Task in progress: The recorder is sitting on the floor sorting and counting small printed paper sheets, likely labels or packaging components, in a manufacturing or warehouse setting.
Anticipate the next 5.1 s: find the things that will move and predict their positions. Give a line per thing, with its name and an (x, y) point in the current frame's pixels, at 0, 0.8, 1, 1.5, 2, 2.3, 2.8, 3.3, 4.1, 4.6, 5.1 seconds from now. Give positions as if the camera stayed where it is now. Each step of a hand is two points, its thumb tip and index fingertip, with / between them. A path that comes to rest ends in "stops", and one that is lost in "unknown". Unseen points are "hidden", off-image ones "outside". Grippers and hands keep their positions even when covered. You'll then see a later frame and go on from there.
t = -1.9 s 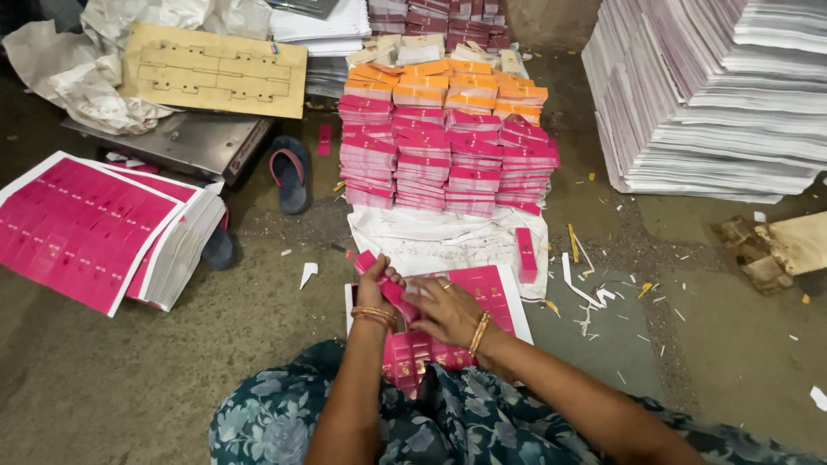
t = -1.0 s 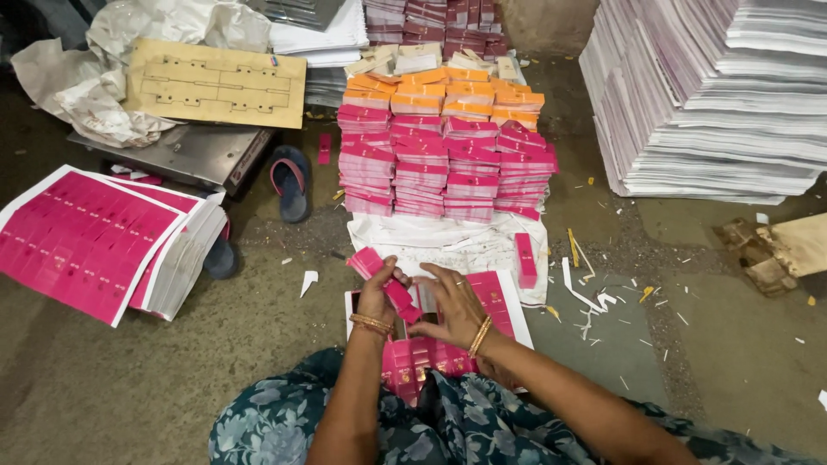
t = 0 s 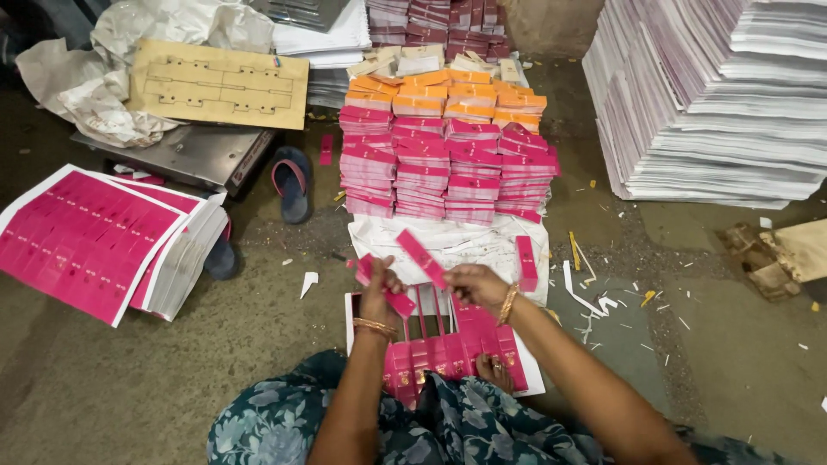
bundle of pink paper labels: (385, 287) (393, 287) (392, 285) (419, 307) (439, 305) (437, 303) (460, 296) (504, 275) (500, 280) (443, 304) (440, 291)
small stack of pink paper labels: (526, 262) (526, 262) (526, 262) (526, 262) (526, 262) (526, 262) (526, 262) (516, 267) (505, 273) (463, 291) (450, 281)
left hand: (378, 261)/(395, 260) (400, 265)/(400, 267) (405, 265)/(405, 267) (435, 303)/(440, 310) (448, 320)/(450, 322) (423, 304)/(418, 308) (432, 304)/(427, 305) (432, 330)/(426, 324) (444, 333)/(432, 322) (453, 319)/(446, 296) (437, 303)/(421, 286)
right hand: (447, 276)/(448, 283) (413, 285)/(409, 309) (422, 278)/(410, 286) (435, 290)/(427, 294) (439, 297)/(441, 301) (460, 302)/(456, 298) (455, 299)/(452, 298) (505, 268)/(509, 268) (496, 278)/(507, 278) (459, 315)/(453, 297) (444, 376)/(433, 332)

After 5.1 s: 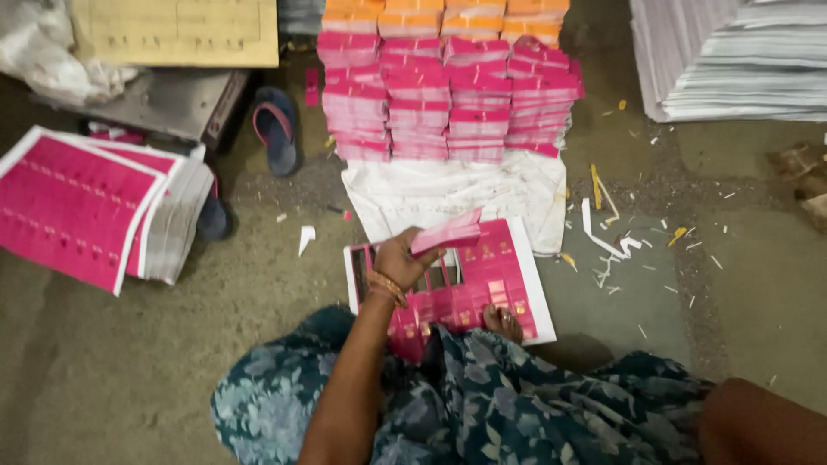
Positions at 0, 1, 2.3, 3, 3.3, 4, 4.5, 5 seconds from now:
bundle of pink paper labels: (446, 235) (460, 229) (483, 245) (487, 245) (470, 226) (476, 84) stops
small stack of pink paper labels: (446, 235) (474, 227) (487, 245) (490, 245) (472, 227) (476, 85) hidden hidden
left hand: (444, 248)/(426, 230) (445, 249)/(432, 238) (462, 259)/(454, 235) (458, 259)/(456, 228) (447, 232)/(425, 212) (477, 256)/(462, 247) (471, 245)/(459, 247) (453, 223)/(454, 234)
right hand: (447, 333)/(433, 288) (512, 327)/(517, 273) (486, 255)/(481, 234) (497, 253)/(478, 230) (494, 220)/(484, 210) (499, 91)/(503, 97) (508, 140)/(521, 152) (475, 222)/(478, 226)

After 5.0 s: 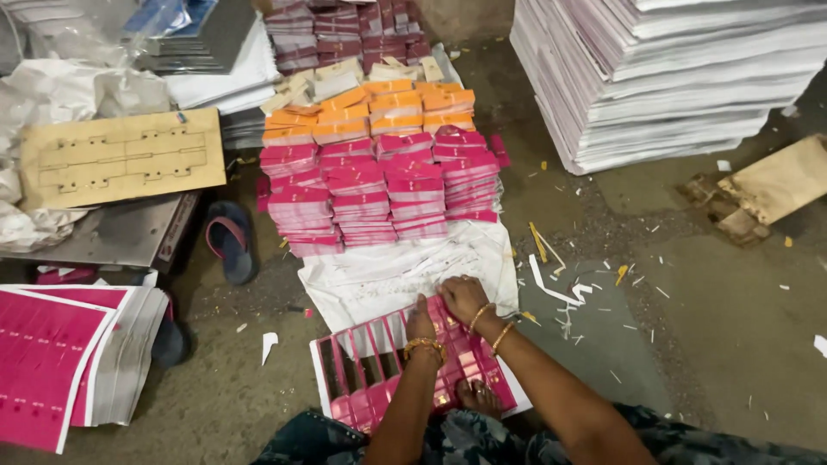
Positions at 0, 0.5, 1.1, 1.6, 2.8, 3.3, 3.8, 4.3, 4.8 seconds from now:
bundle of pink paper labels: hidden hidden (435, 325) (442, 333) (447, 308) (501, 238) (495, 264) stops
left hand: (419, 295)/(424, 305) (405, 294)/(433, 315) (405, 310)/(422, 303) (415, 308)/(430, 306) (405, 308)/(427, 298) (413, 301)/(432, 300) (435, 300)/(401, 308) (459, 318)/(432, 312) (454, 314)/(442, 312)
right hand: (440, 291)/(444, 294) (437, 277)/(444, 291) (431, 324)/(444, 314) (447, 346)/(441, 327) (442, 302)/(440, 309) (513, 224)/(506, 225) (484, 253)/(494, 257) (464, 289)/(479, 285) (468, 311)/(474, 312)

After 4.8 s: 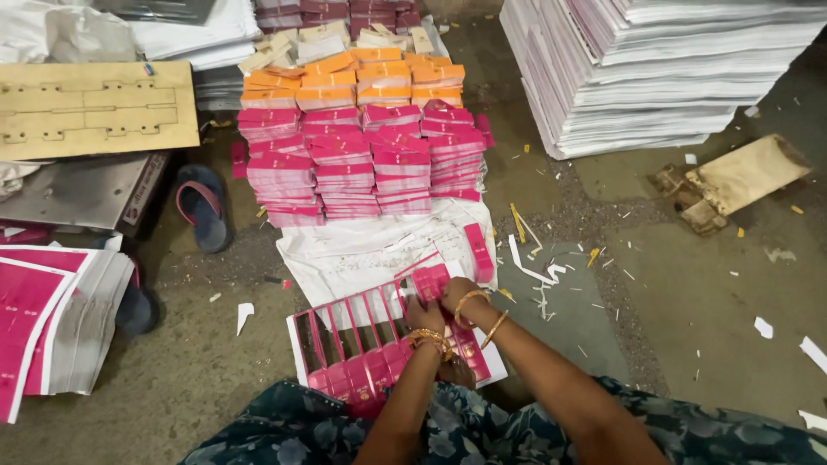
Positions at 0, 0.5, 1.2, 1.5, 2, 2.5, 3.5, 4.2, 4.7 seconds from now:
left hand: (430, 298)/(419, 295) (430, 289)/(413, 295) (400, 266)/(414, 278) (406, 268)/(427, 285) (405, 271)/(422, 291) (414, 271)/(422, 288) (411, 273)/(423, 284) (411, 273)/(422, 289) (414, 276)/(424, 292)
right hand: (444, 296)/(449, 297) (448, 275)/(458, 267) (448, 258)/(457, 269) (449, 256)/(453, 273) (447, 257)/(449, 271) (430, 259)/(443, 271) (421, 290)/(433, 287) (432, 279)/(433, 286) (438, 275)/(447, 278)

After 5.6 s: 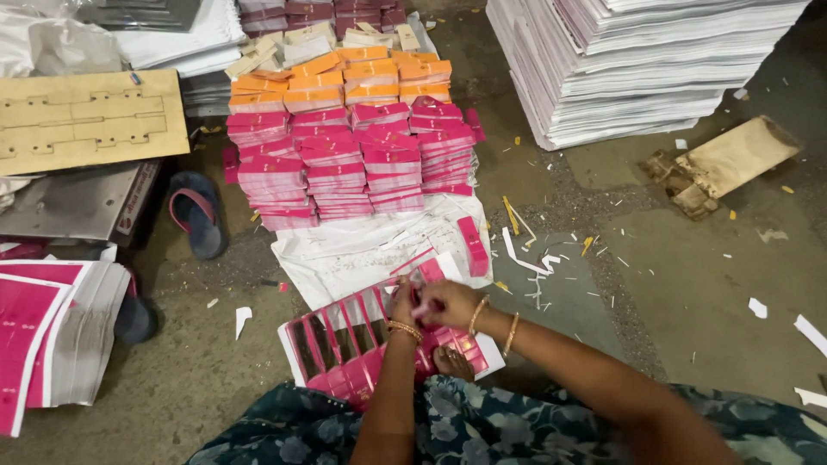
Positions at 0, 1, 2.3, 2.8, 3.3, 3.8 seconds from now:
bundle of pink paper labels: (425, 307) (496, 254) (516, 295) stops
left hand: (402, 276)/(417, 284) (407, 274)/(418, 284) (425, 272)/(424, 286) (430, 276)/(429, 276) (427, 279)/(428, 279) (415, 276)/(425, 281)
right hand: (422, 319)/(427, 306) (483, 241)/(484, 240) (439, 268)/(446, 269) (441, 260)/(446, 278) (447, 247)/(457, 250) (439, 311)/(444, 299)

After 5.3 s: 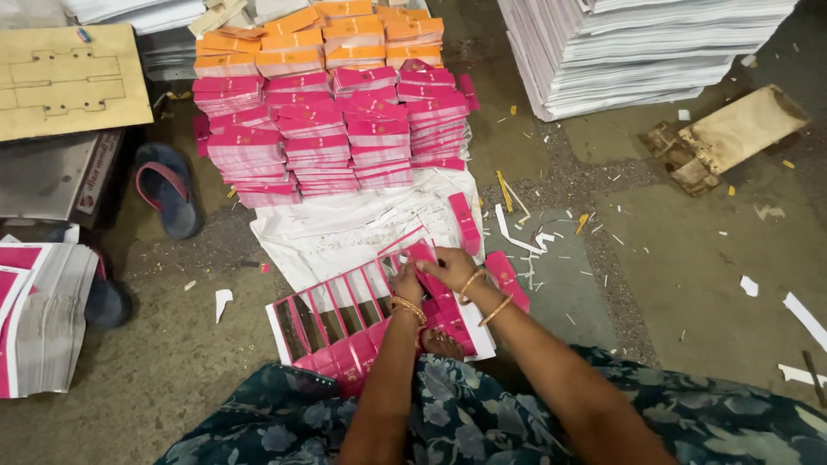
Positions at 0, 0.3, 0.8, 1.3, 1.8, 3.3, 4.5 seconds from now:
bundle of pink paper labels: (428, 269) (432, 265) (420, 285) (431, 267) (408, 312) (432, 285) (405, 262)
left hand: (409, 262)/(420, 264) (417, 258)/(429, 265) (475, 335)/(464, 321) (484, 337)/(473, 335) (477, 339)/(476, 328) (482, 324)/(484, 306) (483, 333)/(481, 316)
right hand: (423, 258)/(432, 265) (425, 266)/(430, 261) (406, 301)/(412, 281) (410, 261)/(418, 255) (418, 315)/(414, 299) (432, 290)/(427, 276) (397, 259)/(389, 250)

